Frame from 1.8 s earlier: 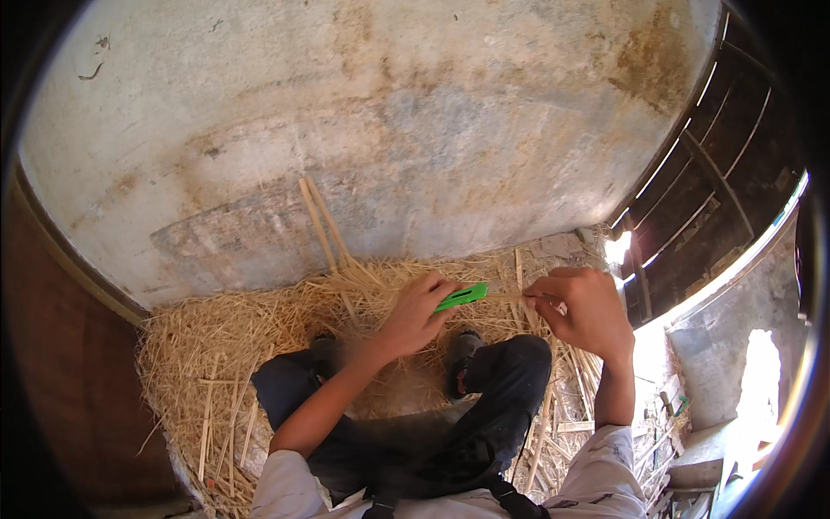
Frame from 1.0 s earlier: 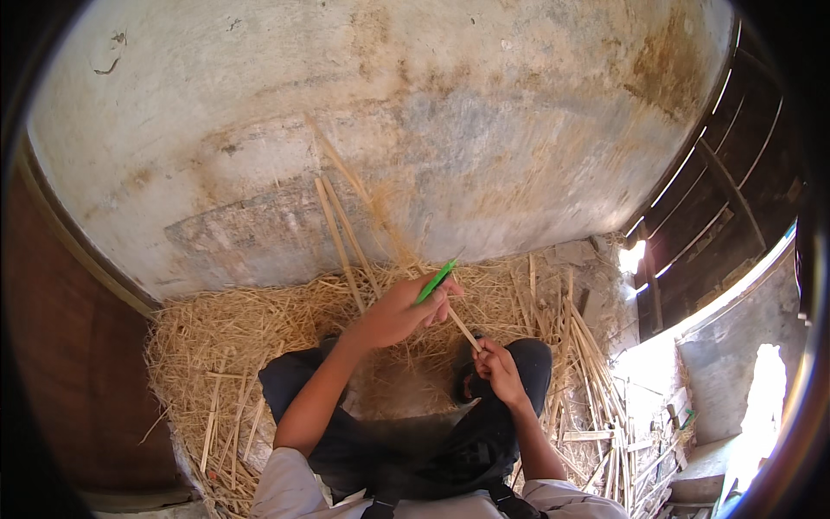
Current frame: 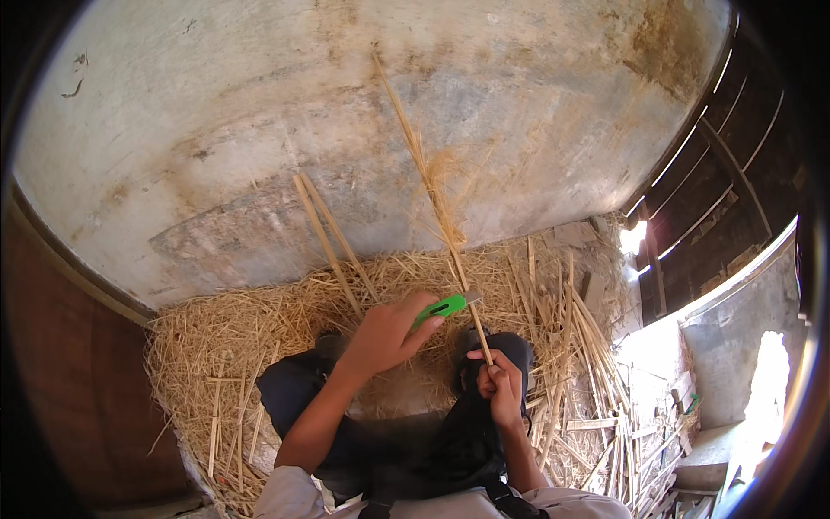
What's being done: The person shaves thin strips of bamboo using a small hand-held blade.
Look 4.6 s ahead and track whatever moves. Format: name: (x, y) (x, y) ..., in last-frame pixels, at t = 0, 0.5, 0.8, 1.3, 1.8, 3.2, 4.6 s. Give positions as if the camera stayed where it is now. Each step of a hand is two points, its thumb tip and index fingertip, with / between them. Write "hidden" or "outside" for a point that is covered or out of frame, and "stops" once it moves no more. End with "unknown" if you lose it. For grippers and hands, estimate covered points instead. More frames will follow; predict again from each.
green utility knife: (444, 308) (437, 297) (449, 305) (443, 302) (417, 267) (450, 306) (444, 320)
long bamboo strip with frayed shavings: (442, 217) (441, 214) (442, 215) (444, 234) (442, 233) (449, 236) (434, 268)
left hand: (440, 321)/(434, 301) (441, 308)/(428, 300) (450, 314)/(434, 302) (447, 312)/(431, 299) (428, 278)/(410, 271) (458, 317)/(443, 304) (451, 331)/(429, 324)
right hand: (493, 366)/(472, 355) (492, 365)/(473, 354) (493, 366)/(477, 352) (491, 380)/(481, 361) (497, 377)/(489, 356) (491, 379)/(484, 357) (491, 382)/(492, 365)

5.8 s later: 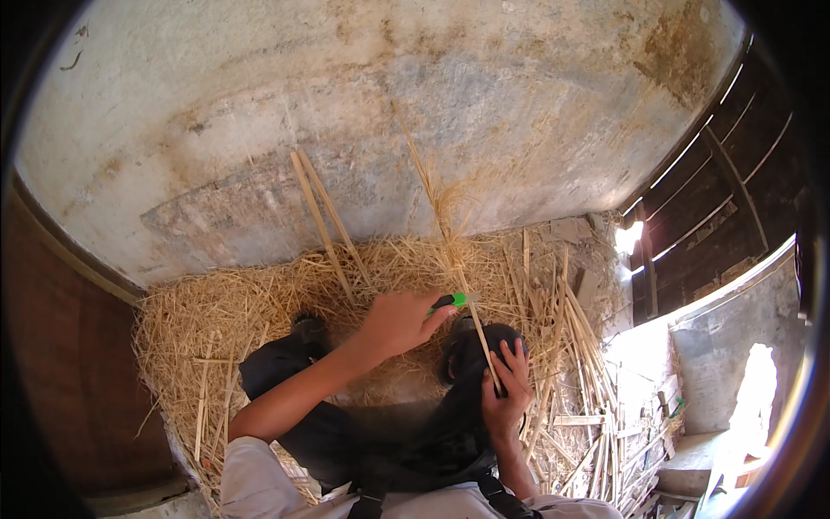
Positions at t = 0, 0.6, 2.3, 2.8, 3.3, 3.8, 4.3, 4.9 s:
green utility knife: (447, 301) (437, 276) (438, 275) (450, 300) (450, 307) (450, 308) (445, 289) (454, 288)
left hand: (453, 312)/(432, 302) (446, 285)/(429, 274) (446, 292)/(426, 278) (458, 312)/(439, 298) (458, 317)/(438, 307) (453, 317)/(433, 308) (450, 300)/(428, 295) (460, 301)/(439, 295)

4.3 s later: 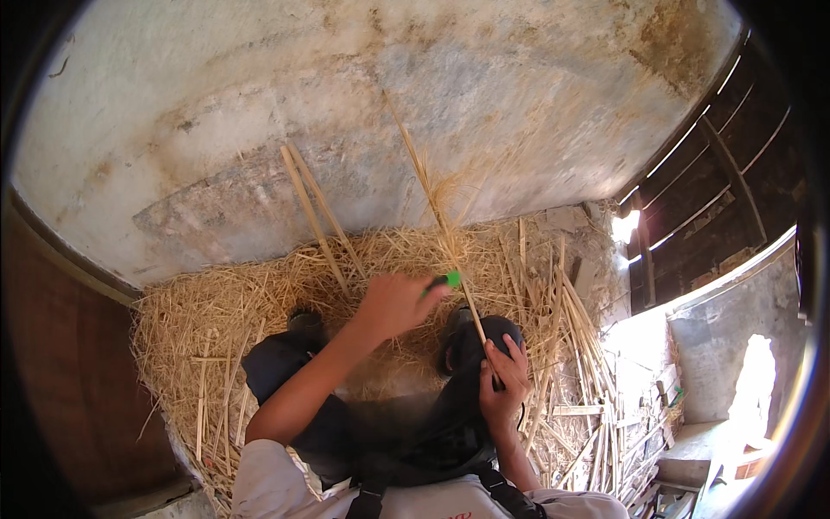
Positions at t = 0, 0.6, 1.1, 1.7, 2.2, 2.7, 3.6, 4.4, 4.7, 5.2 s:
green utility knife: (442, 282) (451, 280) (452, 283) (450, 289) (456, 313) (452, 301) (452, 304) (439, 271) (430, 264) (426, 259)
left hand: (447, 292)/(424, 287) (457, 294)/(436, 288) (458, 295)/(436, 279) (457, 300)/(438, 288) (462, 321)/(442, 308) (458, 311)/(441, 294) (459, 316)/(442, 300) (447, 281)/(428, 269) (439, 274)/(417, 266) (435, 266)/(413, 258)

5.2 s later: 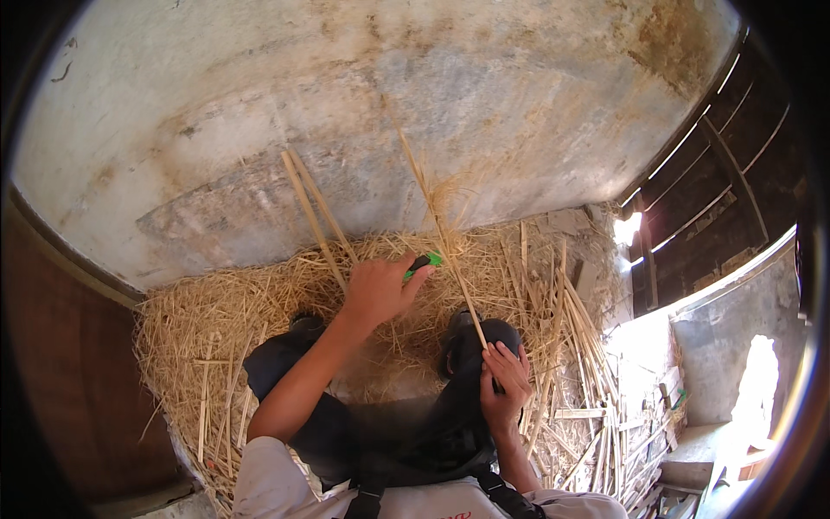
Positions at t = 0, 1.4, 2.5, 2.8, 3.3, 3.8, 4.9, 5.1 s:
green utility knife: (423, 263) (424, 261) (446, 252) (434, 228) (408, 249) (448, 315) (446, 307) (421, 263)
left hand: (432, 271)/(410, 263) (435, 269)/(414, 263) (439, 263)/(459, 233) (446, 238)/(446, 228) (427, 255)/(432, 249) (453, 326)/(447, 306) (453, 316)/(447, 292) (428, 273)/(413, 262)

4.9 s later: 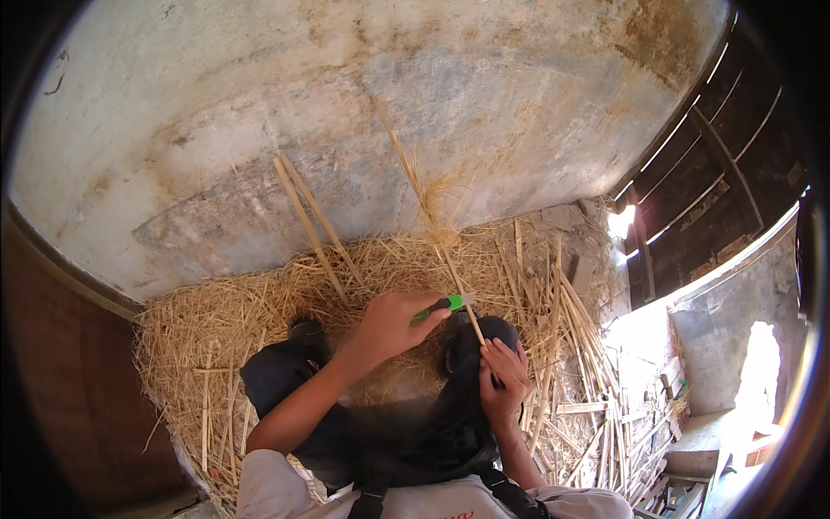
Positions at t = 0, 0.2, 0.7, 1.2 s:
green utility knife: (444, 305) (418, 262) (428, 273) (445, 300)
left hand: (451, 313)/(444, 290) (424, 271)/(410, 261) (428, 283)/(414, 277) (446, 311)/(431, 303)

